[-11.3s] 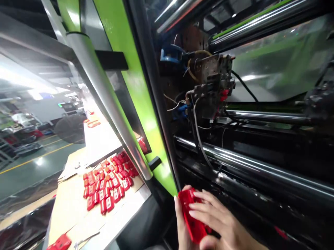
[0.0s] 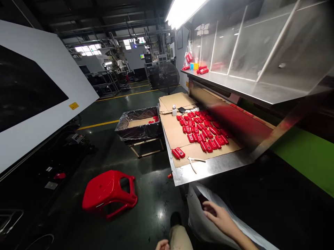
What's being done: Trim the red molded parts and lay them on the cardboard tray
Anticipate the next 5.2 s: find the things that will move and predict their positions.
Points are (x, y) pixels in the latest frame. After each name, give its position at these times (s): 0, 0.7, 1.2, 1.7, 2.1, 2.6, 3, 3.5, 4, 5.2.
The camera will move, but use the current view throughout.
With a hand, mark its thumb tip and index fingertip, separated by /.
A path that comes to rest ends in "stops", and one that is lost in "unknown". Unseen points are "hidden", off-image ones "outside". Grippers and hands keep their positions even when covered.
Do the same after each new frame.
red molded plastic housing: (178, 153) (179, 148) (199, 160) (279, 235) outside outside outside outside outside outside
white-handled cutters: (194, 162) (201, 173) (273, 232) outside outside outside outside outside outside outside
right hand: (205, 209)/(202, 204) (201, 180)/(206, 172) (269, 248)/(266, 227) outside outside outside outside outside outside outside

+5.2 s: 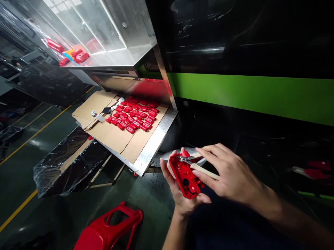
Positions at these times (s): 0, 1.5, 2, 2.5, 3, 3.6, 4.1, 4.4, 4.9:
red molded plastic housing: (185, 176) (187, 170) (190, 170) (202, 177) (183, 162) (180, 168) (187, 171) (185, 175) (192, 177)
white-handled cutters: (196, 164) (195, 164) (197, 166) (214, 146) (216, 159) (231, 138) (221, 142) (222, 144) (208, 166)
left hand: (209, 207)/(161, 161) (212, 185)/(165, 163) (204, 176)/(172, 162) (227, 212)/(178, 157) (196, 170)/(170, 149) (156, 167)/(177, 147) (163, 163)/(189, 147) (160, 165)/(191, 149) (167, 164)/(196, 151)
right hand: (196, 170)/(196, 150) (196, 170)/(195, 158) (198, 170)/(199, 168) (204, 160)/(206, 146) (209, 161)/(208, 156) (224, 141)/(226, 135) (221, 152)/(221, 130) (223, 155)/(222, 131) (213, 175)/(206, 152)

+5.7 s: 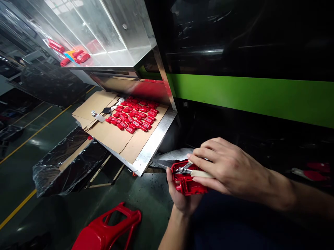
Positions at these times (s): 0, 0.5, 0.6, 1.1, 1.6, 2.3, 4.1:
red molded plastic housing: (189, 178) (189, 178) (190, 178) (192, 176) (195, 173) (173, 178) (104, 152)
white-handled cutters: (194, 170) (193, 170) (193, 170) (199, 169) (199, 175) (249, 138) hidden
left hand: (170, 165)/(191, 158) (170, 165)/(190, 158) (171, 165)/(191, 158) (169, 167)/(195, 157) (197, 189)/(195, 153) (155, 193)/(166, 158) (91, 152)/(107, 142)
right hand: (194, 175)/(191, 161) (194, 175)/(191, 162) (194, 174)/(192, 162) (199, 176)/(199, 163) (195, 181)/(194, 175) (230, 133)/(236, 126) (143, 163)/(140, 156)

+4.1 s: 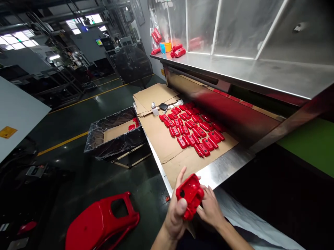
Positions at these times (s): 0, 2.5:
left hand: (183, 196)/(184, 168) outside

